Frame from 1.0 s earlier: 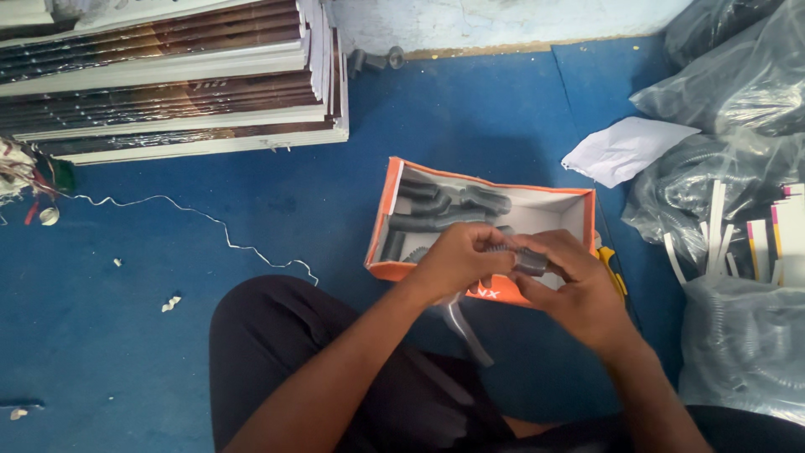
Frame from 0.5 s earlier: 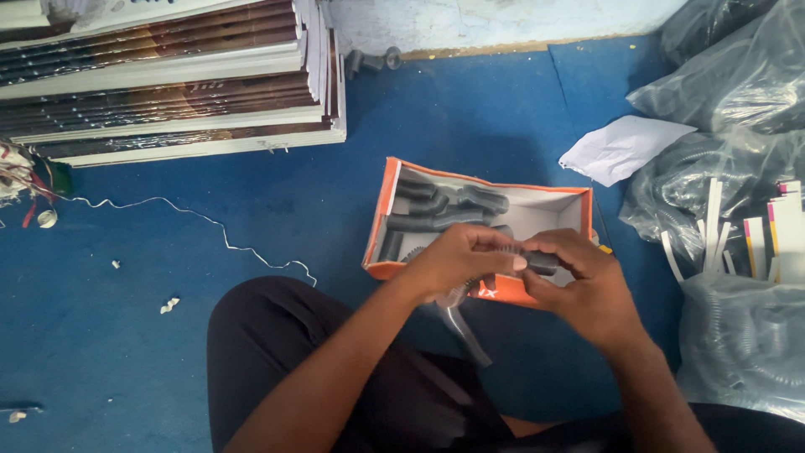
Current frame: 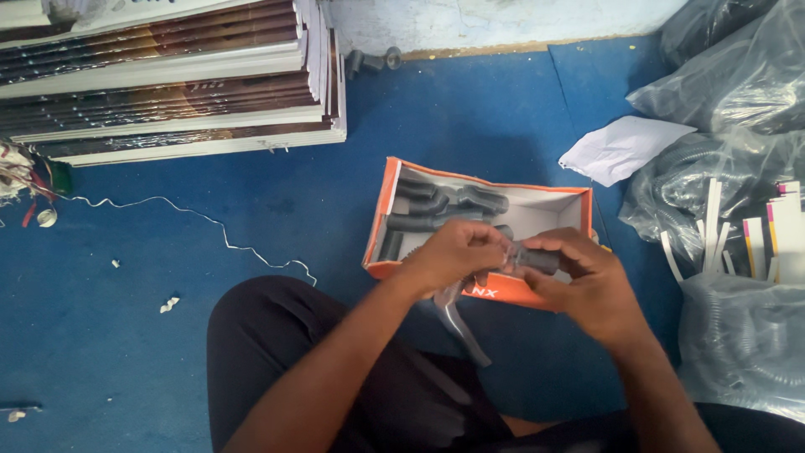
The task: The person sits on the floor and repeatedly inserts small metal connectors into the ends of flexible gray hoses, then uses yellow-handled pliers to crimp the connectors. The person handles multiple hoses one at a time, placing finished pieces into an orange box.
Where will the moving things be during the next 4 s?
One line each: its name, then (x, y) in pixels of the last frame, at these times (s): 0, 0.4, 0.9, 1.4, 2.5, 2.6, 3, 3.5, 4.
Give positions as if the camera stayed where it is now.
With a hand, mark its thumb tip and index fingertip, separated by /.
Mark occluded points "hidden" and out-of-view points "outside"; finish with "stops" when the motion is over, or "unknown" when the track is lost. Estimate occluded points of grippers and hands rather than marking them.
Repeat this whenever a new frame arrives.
short dark gray ribbed hose piece: (540, 260) (537, 265) (558, 256) (541, 262) (545, 261) (543, 263) (543, 263) (558, 260) (532, 264)
left hand: (505, 255)/(511, 255) (515, 259)/(516, 256) (515, 260)/(520, 252) (512, 257)/(511, 256) (510, 258)/(514, 250) (512, 260)/(513, 250) (518, 262)/(518, 251) (504, 258)/(512, 240) (517, 262)/(522, 232)
right hand: (528, 277)/(529, 246) (517, 280)/(521, 245) (539, 268)/(540, 241) (524, 281)/(521, 237) (528, 279)/(524, 236) (524, 281)/(518, 238) (522, 275)/(524, 246) (535, 272)/(535, 242) (510, 285)/(514, 242)

